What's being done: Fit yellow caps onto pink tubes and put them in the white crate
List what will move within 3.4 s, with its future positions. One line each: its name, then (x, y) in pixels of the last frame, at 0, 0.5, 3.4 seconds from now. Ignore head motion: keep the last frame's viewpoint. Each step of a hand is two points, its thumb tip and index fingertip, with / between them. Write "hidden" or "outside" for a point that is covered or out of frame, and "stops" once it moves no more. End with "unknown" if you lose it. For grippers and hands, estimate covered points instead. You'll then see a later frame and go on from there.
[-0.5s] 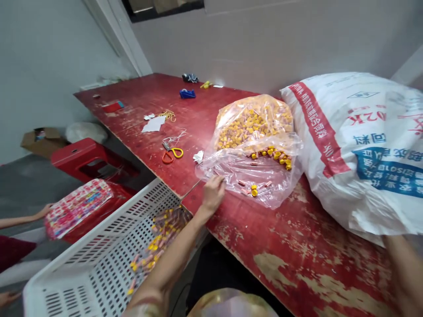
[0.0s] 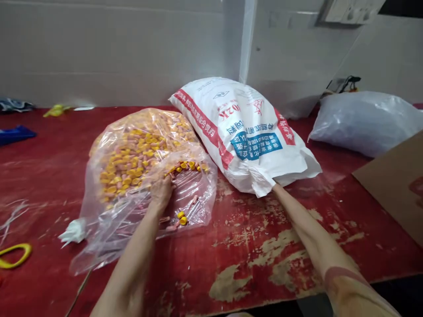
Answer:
left hand: (172, 182)/(172, 181) (166, 233)/(166, 228) (183, 239)/(187, 237)

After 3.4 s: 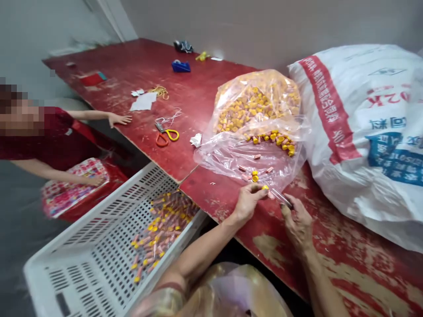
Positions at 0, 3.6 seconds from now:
left hand: (268, 187)/(264, 188) (287, 212)/(280, 210)
right hand: (285, 206)/(285, 197) (309, 219)/(312, 214)

